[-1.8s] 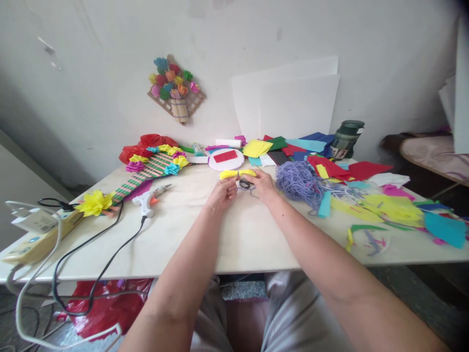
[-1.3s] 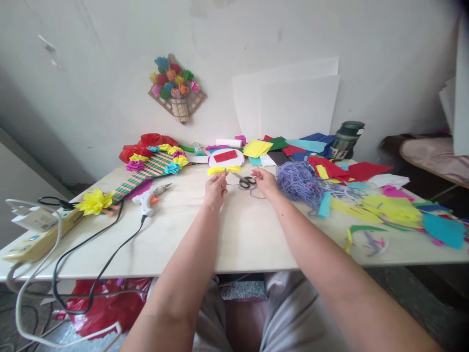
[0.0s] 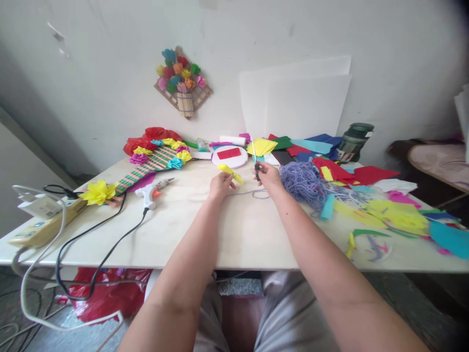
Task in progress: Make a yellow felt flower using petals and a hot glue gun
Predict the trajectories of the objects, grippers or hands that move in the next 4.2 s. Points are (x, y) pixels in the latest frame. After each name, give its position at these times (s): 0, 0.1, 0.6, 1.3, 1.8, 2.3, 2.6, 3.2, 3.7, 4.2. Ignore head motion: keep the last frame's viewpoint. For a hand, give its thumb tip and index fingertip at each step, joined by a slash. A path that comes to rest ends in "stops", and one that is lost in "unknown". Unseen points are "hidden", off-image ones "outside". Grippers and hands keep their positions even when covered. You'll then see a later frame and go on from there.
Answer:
yellow folded felt flower piece: (231, 173) (231, 175) (232, 176) (233, 169) (236, 167) (238, 167) (240, 168) (241, 166) (242, 166) (245, 171)
black-handled scissors: (256, 163) (254, 167) (250, 177) (256, 183) (254, 184) (253, 184) (251, 183) (251, 181) stops
left hand: (234, 177)/(233, 180) (234, 177)/(232, 179) (234, 178)/(232, 181) (230, 170)/(229, 174) (233, 173)/(233, 174) (234, 175)/(236, 176) (235, 175)/(239, 177) (237, 176)/(240, 176) (238, 176)/(242, 178) (235, 172)/(229, 171)
right hand: (251, 168)/(253, 163) (248, 168)/(250, 165) (245, 178)/(249, 182) (254, 183)/(252, 189) (254, 183)/(250, 191) (255, 182)/(248, 191) (254, 182)/(248, 190) (255, 178)/(246, 188) stops

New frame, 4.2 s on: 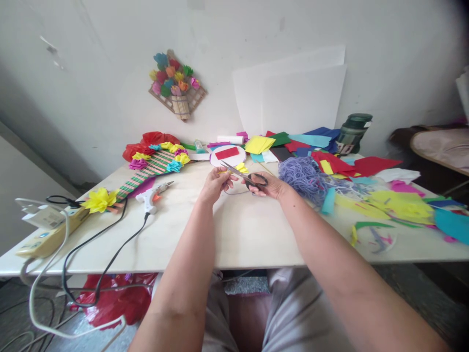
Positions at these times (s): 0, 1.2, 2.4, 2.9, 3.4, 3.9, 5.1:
yellow folded felt flower piece: (240, 170) (236, 172) (237, 172) (234, 188) stops
left hand: (233, 172)/(227, 171) (235, 172)/(235, 181) (237, 174)/(236, 181) (233, 172)/(233, 177) (229, 170)/(228, 174) (234, 167)/(238, 174) (242, 175)/(241, 179)
right hand: (251, 176)/(244, 184) (245, 172)/(240, 181) (243, 173)/(239, 182) (243, 173)/(241, 173) (255, 175)/(257, 174) (231, 184)/(230, 183) (243, 174)/(242, 173)

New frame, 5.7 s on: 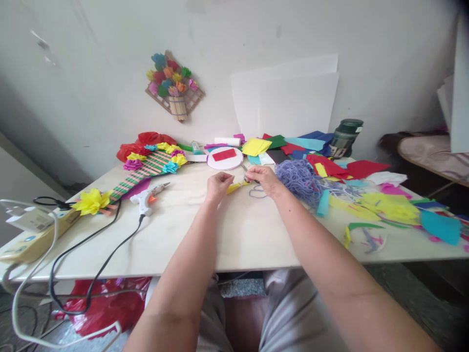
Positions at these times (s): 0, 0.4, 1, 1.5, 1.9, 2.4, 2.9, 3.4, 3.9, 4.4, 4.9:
yellow folded felt flower piece: (235, 187) (237, 185) (226, 179) (242, 172) (240, 177) (241, 181) (239, 181) (240, 183) (240, 183) (241, 182) (240, 178)
short purple yarn offcut: (242, 181) (248, 189) (262, 247) stops
left hand: (234, 177)/(232, 180) (237, 188)/(232, 186) (227, 181)/(222, 180) (236, 178)/(236, 175) (242, 184)/(242, 179) (246, 185)/(244, 185) (245, 184)/(241, 187) (242, 184)/(243, 188) (241, 186)/(241, 190) (239, 186)/(242, 187) (236, 183)/(240, 182)
right hand: (246, 175)/(248, 178) (247, 183)/(259, 188) (241, 199)/(243, 205) (243, 174)/(242, 176) (241, 176)/(243, 178) (241, 178)/(244, 181) (240, 179)/(242, 175) (240, 180)/(243, 178) (241, 183)/(241, 181) (242, 182)/(242, 181) (240, 181)/(238, 179)

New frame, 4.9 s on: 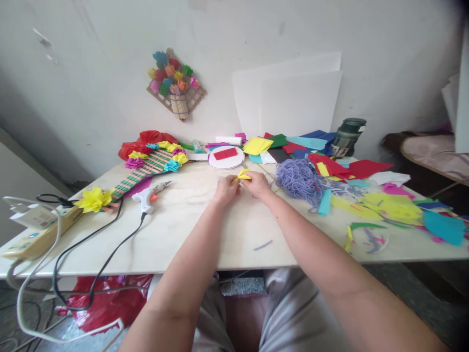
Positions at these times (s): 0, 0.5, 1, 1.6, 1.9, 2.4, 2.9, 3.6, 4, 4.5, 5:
yellow folded felt flower piece: (242, 177) (241, 179) (236, 179) (233, 177) (231, 177) (232, 178) (232, 179) (230, 180) (234, 176) stops
left hand: (237, 182)/(242, 181) (240, 182)/(242, 178) (235, 182)/(230, 166) (233, 181)/(233, 173) (232, 176)/(231, 171) (233, 177)/(234, 175) (235, 178)/(236, 177) (230, 173)/(235, 175) (232, 168)/(239, 175) (239, 178)/(241, 178) (240, 181)/(242, 179)
right hand: (242, 180)/(240, 178) (243, 179)/(241, 179) (242, 184)/(233, 178) (239, 184)/(231, 176) (244, 179)/(236, 167) (241, 180)/(235, 177) (237, 182)/(232, 180) (236, 180)/(233, 181) (239, 175)/(238, 178) stops

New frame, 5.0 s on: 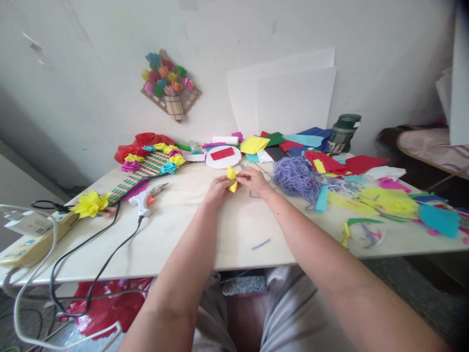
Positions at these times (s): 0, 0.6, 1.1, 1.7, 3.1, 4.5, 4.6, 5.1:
right hand: (237, 178)/(234, 179) (237, 178)/(236, 180) (237, 176)/(239, 178) (237, 177)/(240, 176) (232, 182)/(234, 185) (231, 181)/(235, 184) (231, 181)/(235, 185) (234, 183)/(238, 190)

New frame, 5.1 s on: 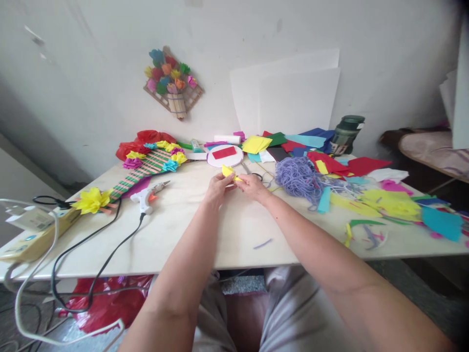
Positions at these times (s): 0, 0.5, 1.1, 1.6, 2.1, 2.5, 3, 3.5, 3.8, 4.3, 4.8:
yellow folded felt flower piece: (230, 174) (230, 175) (233, 176) (234, 174) (234, 175) (235, 175) (234, 177) (236, 180) stops
left hand: (236, 173)/(235, 176) (234, 176)/(232, 175) (221, 163)/(228, 175) (239, 175)/(235, 176) (235, 179)/(233, 177) (232, 179)/(231, 176) (230, 181)/(231, 179) (233, 183)/(234, 181) (238, 184)/(237, 180) stops
right hand: (236, 182)/(241, 189) (234, 183)/(234, 187) (240, 177)/(239, 177) (243, 178)/(240, 176) (241, 180)/(237, 175) (239, 178)/(237, 178) (241, 181)/(236, 179) (241, 182)/(240, 183) stops

